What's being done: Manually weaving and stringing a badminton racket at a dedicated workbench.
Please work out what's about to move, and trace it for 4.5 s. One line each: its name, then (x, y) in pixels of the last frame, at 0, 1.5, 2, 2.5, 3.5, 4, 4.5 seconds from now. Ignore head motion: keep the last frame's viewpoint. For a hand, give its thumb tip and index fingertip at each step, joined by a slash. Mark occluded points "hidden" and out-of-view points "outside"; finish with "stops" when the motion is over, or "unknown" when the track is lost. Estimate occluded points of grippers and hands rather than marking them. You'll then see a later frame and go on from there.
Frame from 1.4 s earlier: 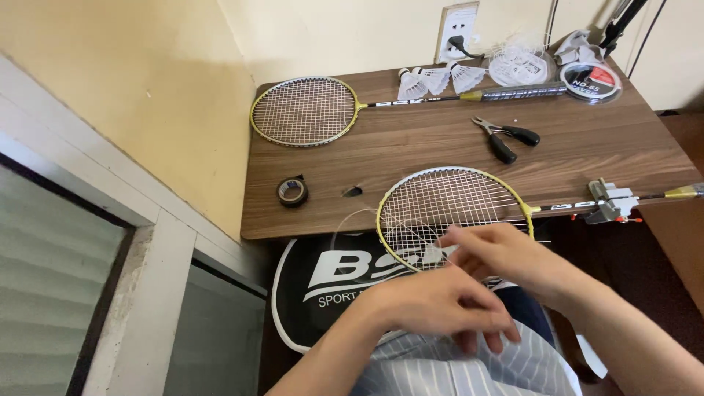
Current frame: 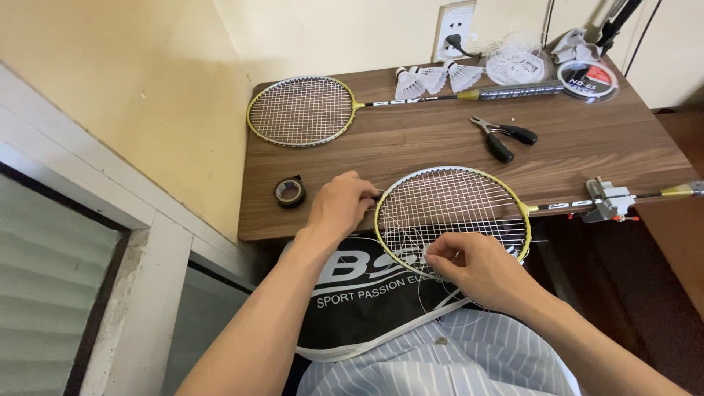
white racket string: (424, 255) (547, 232) (538, 292) (548, 297) (533, 261) (569, 308) (528, 290)
small black pointed tool: (375, 194) (273, 167) stops
left hand: (369, 201)/(374, 193) (369, 180)/(369, 185) (396, 222)/(400, 215) (466, 226)/(470, 220) (504, 275)/(531, 236) (373, 230)/(373, 228) (377, 243)/(382, 245)

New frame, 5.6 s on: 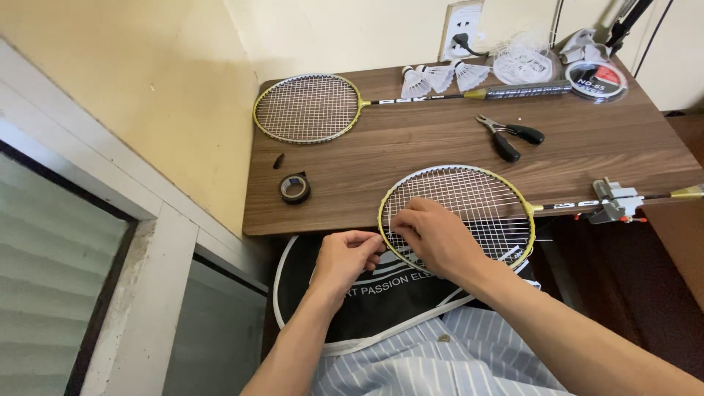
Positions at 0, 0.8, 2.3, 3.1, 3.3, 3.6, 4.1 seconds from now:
white racket string: (387, 236) (387, 234) (424, 227) (436, 221) (432, 214) (431, 214) (406, 223)
right hand: (399, 232)/(398, 227) (398, 236)/(395, 228) (467, 229)/(459, 233) (489, 214)/(480, 221) (478, 221)/(476, 220) (476, 219)/(474, 212) (429, 218)/(427, 211)

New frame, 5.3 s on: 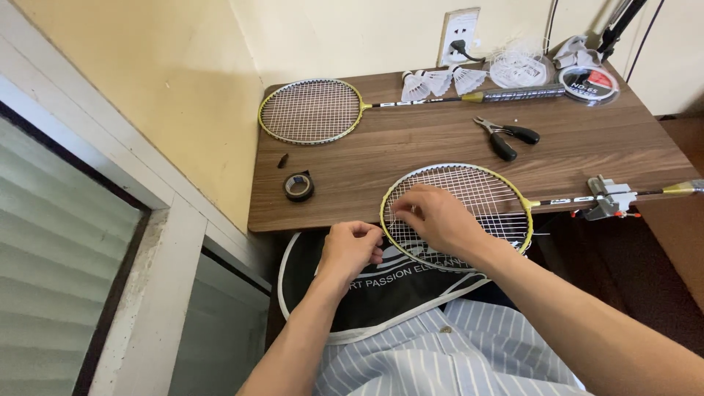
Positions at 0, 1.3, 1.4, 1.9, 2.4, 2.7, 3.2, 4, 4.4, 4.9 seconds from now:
white racket string: (391, 222) (376, 238) (377, 237) (362, 220) (335, 206) (318, 204) (335, 207) (350, 238) (353, 218) (340, 232)
left hand: (377, 231)/(380, 236) (380, 234)/(381, 230) (378, 237)/(375, 231) (334, 211)/(341, 207) (285, 173)/(300, 162) (258, 169)/(263, 153) (285, 141)/(295, 120) (329, 175)/(334, 158) (268, 138)/(272, 123) (256, 111)/(296, 97)
right hand: (399, 219)/(398, 213) (387, 279)/(377, 253) (388, 286)/(375, 256) (381, 278)/(380, 257) (381, 270)/(384, 259) (381, 272)/(383, 271) (372, 270)/(370, 269) (381, 312)/(386, 332) (502, 313)/(517, 346) (461, 294)/(447, 314)

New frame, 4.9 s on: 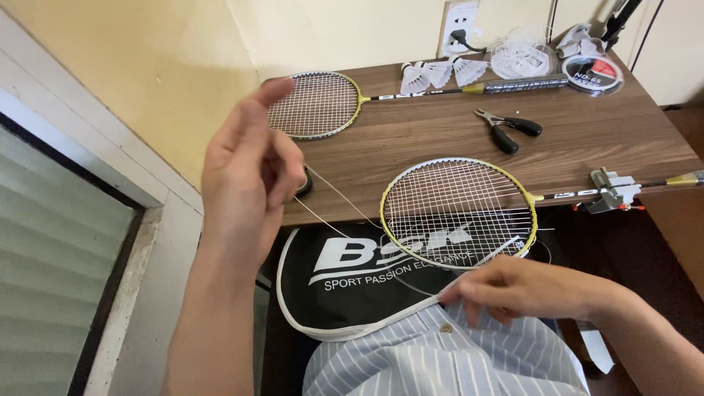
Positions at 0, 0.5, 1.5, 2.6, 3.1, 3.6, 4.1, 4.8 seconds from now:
white racket string: (336, 228) (394, 218) (397, 170) (354, 202) (345, 212) (321, 199) (329, 201) (363, 224)
left hand: (246, 104)/(287, 89) (398, 200)/(431, 216) (369, 188)/(383, 196) (366, 208)/(360, 220) (322, 195)/(332, 197) (278, 163)/(301, 162) (280, 190)/(282, 173) (328, 222)/(336, 253)
right hand: (459, 289)/(445, 309) (391, 228)/(379, 195) (450, 144)/(451, 148) (336, 191)/(323, 189) (416, 238)/(408, 220) (412, 222)/(410, 211) (387, 219)/(389, 217) (411, 167)/(411, 183)

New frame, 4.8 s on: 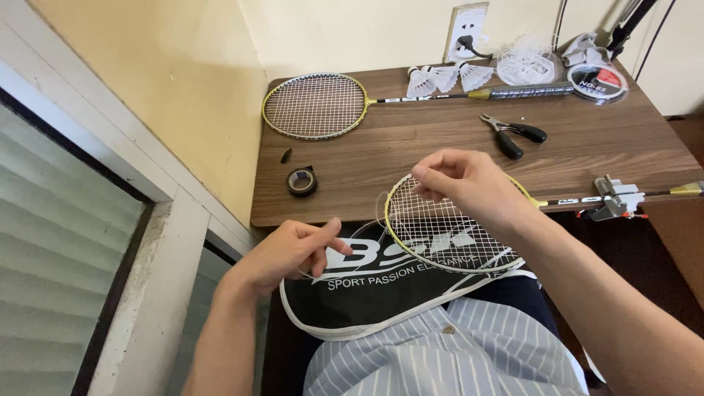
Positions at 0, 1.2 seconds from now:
white racket string: (368, 225) (346, 220)
left hand: (334, 223)/(340, 255) (289, 234)/(291, 232)
right hand: (418, 170)/(417, 186) (426, 195)/(427, 196)

